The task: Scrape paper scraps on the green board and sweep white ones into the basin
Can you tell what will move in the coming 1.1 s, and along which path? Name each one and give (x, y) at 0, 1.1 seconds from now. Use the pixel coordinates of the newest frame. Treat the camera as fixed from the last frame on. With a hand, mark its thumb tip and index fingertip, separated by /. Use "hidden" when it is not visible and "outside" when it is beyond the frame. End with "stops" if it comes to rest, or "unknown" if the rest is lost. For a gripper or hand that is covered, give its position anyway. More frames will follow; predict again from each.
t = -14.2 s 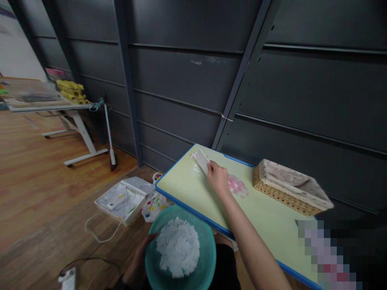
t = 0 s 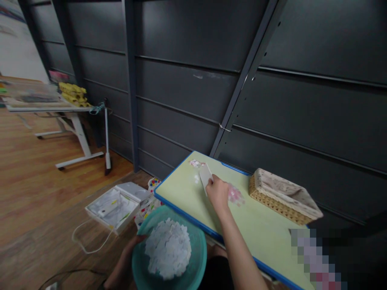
flat white scraper: (206, 176) (188, 210)
right hand: (212, 181)/(209, 183) (203, 215)/(196, 212)

